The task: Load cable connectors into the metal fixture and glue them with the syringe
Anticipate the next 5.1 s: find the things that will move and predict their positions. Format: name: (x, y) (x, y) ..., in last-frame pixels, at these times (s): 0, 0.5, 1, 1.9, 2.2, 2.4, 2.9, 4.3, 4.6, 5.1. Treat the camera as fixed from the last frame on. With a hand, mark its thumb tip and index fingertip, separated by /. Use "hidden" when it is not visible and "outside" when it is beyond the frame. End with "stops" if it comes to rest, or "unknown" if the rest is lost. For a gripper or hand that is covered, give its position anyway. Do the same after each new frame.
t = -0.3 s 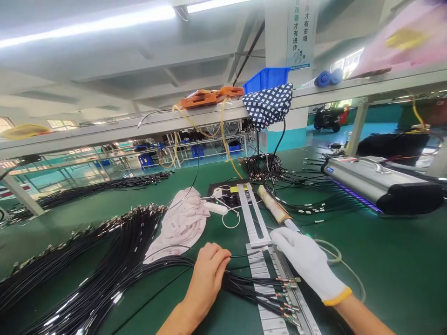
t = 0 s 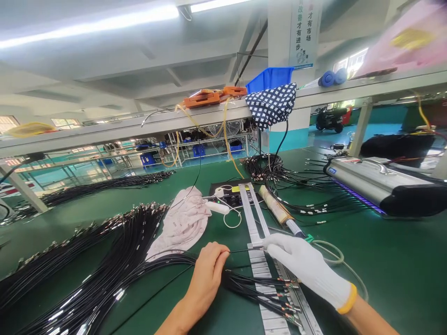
black cable with metal connector: (241, 250) (241, 250) (246, 258) (252, 252) (254, 256) (256, 255) (256, 255) (256, 257) stops
left hand: (226, 251)/(230, 259) (227, 251)/(230, 262) (234, 262)/(243, 262) (240, 255)/(243, 263) (242, 253)/(246, 260) (243, 255)/(246, 262) (245, 257)/(247, 265) (246, 257)/(254, 258) (247, 260)/(257, 263) (246, 265)/(258, 266)
right hand: (268, 245)/(261, 251) (262, 247)/(257, 247) (259, 251)/(252, 243) (281, 233)/(274, 232) (281, 237)/(276, 240) (281, 237)/(276, 240) (282, 236)/(276, 239) (277, 260)/(264, 258) stops

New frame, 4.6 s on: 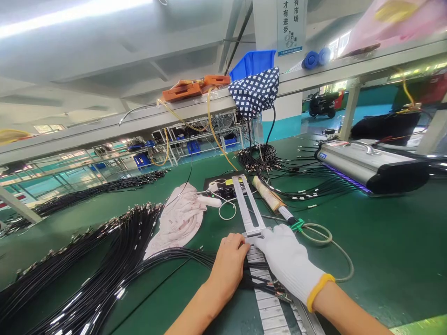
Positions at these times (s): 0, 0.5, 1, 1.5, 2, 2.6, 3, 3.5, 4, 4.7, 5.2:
black cable with metal connector: hidden hidden (255, 267) (249, 248) (248, 247) (251, 250) stops
left hand: (242, 250)/(251, 251) (241, 254)/(253, 253) (243, 266)/(246, 272) (236, 249)/(241, 257) (235, 246)/(235, 255) (235, 248)/(235, 262) (234, 249)/(235, 264) (236, 249)/(237, 262) (238, 250)/(245, 257) (244, 259)/(251, 259) (240, 264)/(243, 270)
right hand: (267, 245)/(256, 244) (268, 246)/(258, 247) (282, 228)/(273, 224) (282, 232)/(275, 230) (281, 234)/(273, 233) (281, 232)/(272, 232) (281, 232)/(272, 232) (281, 232)/(271, 231) (268, 254)/(257, 252) (268, 267)/(254, 261) (280, 229)/(271, 224)

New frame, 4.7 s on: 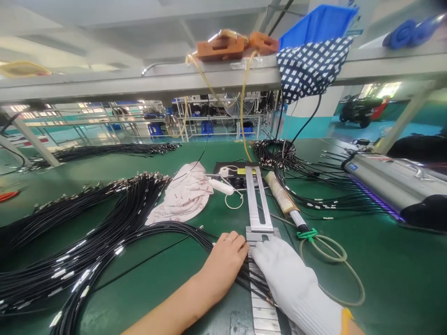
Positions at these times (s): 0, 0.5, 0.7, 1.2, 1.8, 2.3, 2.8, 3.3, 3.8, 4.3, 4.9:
black cable with metal connector: hidden (253, 261) (252, 250) stops
left hand: (242, 250)/(249, 252) (238, 254)/(240, 261) (239, 249)/(240, 256) (239, 247)/(242, 253) (235, 243)/(239, 252) (234, 242)/(241, 251) (239, 247)/(250, 252) (242, 251)/(251, 257) (240, 254)/(252, 258) (245, 257)/(251, 264) (237, 247)/(239, 258)
right hand: (265, 264)/(251, 254) (289, 231)/(278, 223) (288, 232)/(277, 224) (288, 236)/(274, 228) (289, 236)/(274, 228) (288, 236)/(273, 227) (281, 244)/(266, 236) (268, 268)/(255, 258) (267, 260)/(256, 255) (289, 232)/(280, 226) (290, 233)/(278, 229)

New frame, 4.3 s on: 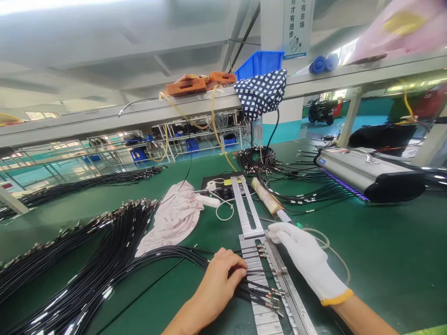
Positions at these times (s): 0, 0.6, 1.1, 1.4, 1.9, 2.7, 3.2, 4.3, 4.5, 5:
black cable with metal connector: (254, 272) (250, 265) stops
left hand: (243, 268)/(249, 274) (234, 260)/(238, 271) (229, 258)/(234, 267) (232, 262)/(237, 270) (236, 261)/(246, 267) (238, 263)/(244, 270) (237, 261)/(244, 271) (239, 263)/(248, 266) (241, 265)/(247, 263) (234, 267)/(250, 267)
right hand: (278, 233)/(270, 230) (279, 234)/(269, 233) (279, 235)/(267, 236) (276, 236)/(266, 236) (271, 253)/(258, 255) (274, 246)/(261, 245) (278, 241)/(264, 237) (266, 272)/(256, 267) (264, 277)/(256, 273) (265, 284)/(255, 270)

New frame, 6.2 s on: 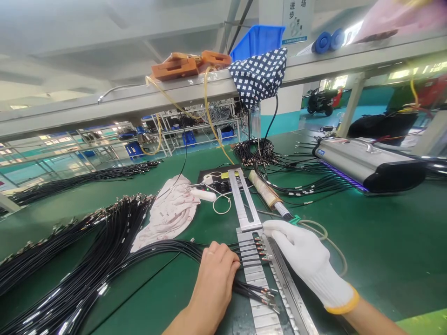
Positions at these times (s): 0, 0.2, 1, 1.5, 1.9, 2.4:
right hand: (274, 230)/(263, 227) (275, 230)/(263, 227) (276, 232)/(262, 227) (274, 234)/(260, 231) (270, 240)/(256, 238) (272, 233)/(260, 228)

